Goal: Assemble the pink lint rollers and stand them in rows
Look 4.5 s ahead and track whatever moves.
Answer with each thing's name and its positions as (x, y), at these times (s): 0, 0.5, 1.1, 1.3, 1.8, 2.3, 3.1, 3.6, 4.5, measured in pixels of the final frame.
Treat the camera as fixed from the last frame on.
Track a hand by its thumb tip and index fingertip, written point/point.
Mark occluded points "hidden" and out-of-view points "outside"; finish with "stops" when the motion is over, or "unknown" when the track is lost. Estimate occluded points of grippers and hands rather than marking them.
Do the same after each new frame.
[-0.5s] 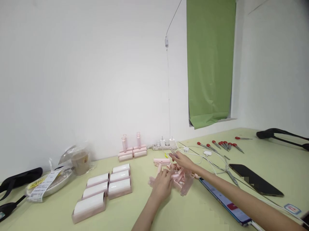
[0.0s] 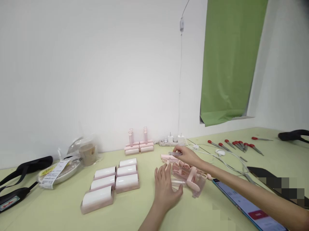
clear-handled screwdriver: (177, 154) (149, 141) (160, 156) (152, 199) (195, 208) (258, 211) (205, 230) (203, 229) (176, 207)
pink lint roller handle: (146, 141) (145, 140) (154, 158) (146, 196) (188, 204) outside outside outside outside
white lint roll: (147, 149) (146, 150) (156, 176) (146, 215) (148, 204) outside outside outside (136, 198)
translucent pink roller cover: hidden hidden hidden (147, 229) (149, 226) (152, 223) stops
left hand: (178, 186)/(172, 166) (170, 197)/(165, 173) (151, 195)/(139, 181) (146, 216)/(135, 190) (133, 188)/(141, 190) (168, 215)/(163, 211) (177, 224)/(170, 214) (177, 210)/(168, 205) (140, 199)/(137, 193)
right hand: (173, 152)/(174, 154) (146, 142)/(148, 141) (156, 160)/(154, 152) (152, 197)/(150, 186) (175, 199)/(169, 190) (215, 191)/(215, 198) (185, 226)/(178, 224) (183, 214)/(173, 213) (159, 196)/(154, 206)

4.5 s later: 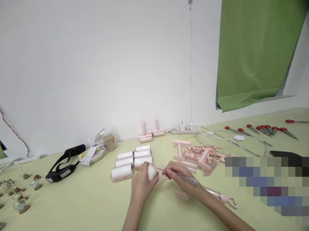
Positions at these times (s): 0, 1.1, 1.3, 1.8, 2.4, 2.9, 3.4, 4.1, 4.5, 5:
clear-handled screwdriver: (183, 178) (166, 148) hidden hidden hidden (177, 142) (153, 176) (180, 174) (204, 192) (177, 171)
pink lint roller handle: (203, 192) (203, 192) (203, 192) (203, 192) (203, 192) (203, 192) (203, 192) (203, 192) (195, 184) (169, 175)
white lint roll: (150, 172) (157, 159) (152, 155) (151, 153) (147, 151) (158, 171) (149, 175) (124, 189) (125, 166) (123, 167)
translucent pink roller cover: (162, 180) (162, 180) (162, 180) (162, 180) (162, 180) (162, 180) (150, 184) (124, 198) (126, 172) (123, 173)
left hand: (154, 173)/(151, 169) (159, 161)/(157, 152) (155, 149)/(150, 144) (153, 145)/(138, 135) (148, 146)/(135, 141) (164, 175)/(165, 167) (153, 182)/(143, 166) (126, 194)/(117, 174) (133, 168)/(122, 159) (165, 171)/(163, 172)
right hand: (168, 169)/(165, 177) (157, 148)/(159, 148) (154, 169)/(154, 151) (152, 170)/(152, 160) (152, 165)/(152, 164) (174, 141)/(173, 138) (156, 176)/(146, 169) (180, 171)/(174, 174) (207, 189)/(202, 187) (176, 167)/(177, 169)

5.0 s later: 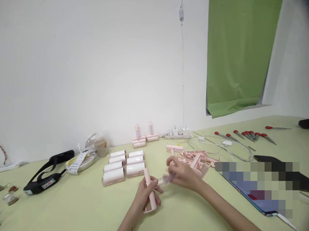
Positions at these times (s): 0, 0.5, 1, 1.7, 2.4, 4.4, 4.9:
clear-handled screwdriver: (169, 178) (189, 169) (174, 173) (171, 179) (184, 141) (139, 132) (161, 146)
pink lint roller handle: (158, 184) (153, 178) (160, 188) (156, 203) (150, 207) hidden hidden
pink lint roller handle: (139, 137) (139, 137) (139, 137) (139, 137) (139, 137) (135, 137) (153, 151)
white lint roll: (140, 144) (140, 144) (140, 144) (140, 144) (140, 144) (136, 144) (153, 165)
left hand: (157, 178)/(156, 180) (150, 178)/(149, 181) (151, 182)/(134, 173) (152, 200)/(151, 203) (159, 190)/(152, 187) unknown
right hand: (169, 174)/(169, 175) (177, 164)/(176, 169) (168, 171)/(165, 176) (164, 177)/(172, 193) (175, 143)/(173, 148) (136, 136)/(138, 135) (153, 145)/(156, 146)

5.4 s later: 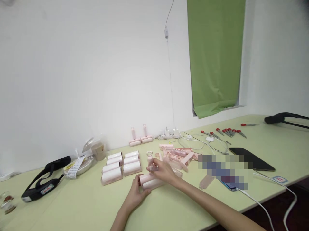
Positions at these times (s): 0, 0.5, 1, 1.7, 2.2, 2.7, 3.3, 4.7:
clear-handled screwdriver: (153, 167) (199, 177) (150, 169) (185, 165) (179, 180) (184, 195) (191, 192) (170, 184)
pink lint roller handle: (151, 171) (150, 171) (147, 172) (164, 180) (165, 189) (165, 190) (182, 182) (182, 175)
white lint roll: (153, 184) (152, 184) (148, 185) (147, 183) (153, 191) (156, 189) (171, 180) (142, 174)
translucent pink roller cover: (154, 187) (154, 187) (150, 188) (144, 174) stops
left hand: (149, 190)/(144, 176) (148, 189)/(143, 176) (148, 188)/(142, 175) (152, 170)/(153, 174) (160, 179)/(158, 178) (164, 179)/(162, 177) (177, 172)/(173, 170) (146, 178)/(144, 172)
right hand: (147, 168)/(149, 166) (203, 178)/(199, 178) (148, 172)/(148, 169) (180, 160)/(175, 155) (162, 174)/(163, 182) (167, 185)/(166, 190) (180, 176)/(178, 180) (156, 174)/(157, 183)

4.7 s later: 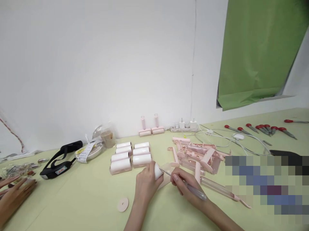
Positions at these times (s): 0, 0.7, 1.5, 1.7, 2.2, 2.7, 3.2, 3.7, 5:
clear-handled screwdriver: (192, 189) (198, 182) (250, 212) (258, 207) (233, 197) (210, 197) (228, 171) (192, 173) (191, 180)
pink lint roller handle: (212, 185) (212, 185) (212, 185) (212, 185) (210, 183) (187, 182) (179, 174) (176, 175) (174, 181)
white lint roll: (155, 172) (120, 203) (167, 168) (165, 178) (121, 170) (119, 172) stops
translucent pink roller cover: (168, 173) (168, 173) (173, 175) (171, 183) (124, 177) (119, 178) stops
round pink end cap: (160, 170) (160, 178) hidden hidden hidden hidden hidden hidden hidden
left hand: (158, 174)/(156, 167) (120, 209)/(121, 202) (166, 174)/(169, 164) (166, 183)/(166, 169) (120, 176)/(121, 164) (179, 166)/(180, 168) (182, 172)/(181, 171) (175, 160)/(186, 173) (172, 188)/(168, 191)
right hand: (173, 174)/(173, 184) (180, 169)/(179, 172) (220, 189)/(218, 196) (236, 193)/(231, 195) (216, 191)/(215, 182) (193, 189)/(193, 180) (212, 165)/(208, 159) (185, 170)/(173, 161) (178, 165)/(186, 178)

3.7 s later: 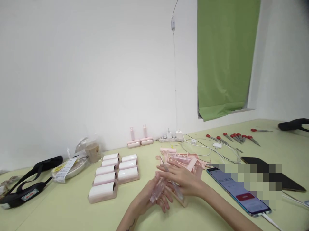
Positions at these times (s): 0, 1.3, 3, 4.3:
clear-handled screwdriver: (175, 186) (174, 195) (149, 131) hidden
pink lint roller handle: (158, 190) (156, 197) hidden hidden
pink lint roller handle: (146, 135) (146, 135) (148, 134) (158, 173)
white lint roll: (147, 142) (147, 142) (144, 141) (140, 177)
translucent pink roller cover: hidden hidden (143, 143) (157, 198)
left hand: (159, 174)/(171, 187) (158, 205)/(153, 210) unknown
right hand: (169, 184)/(158, 175) (162, 178)/(170, 192) (146, 133)/(148, 133) unknown

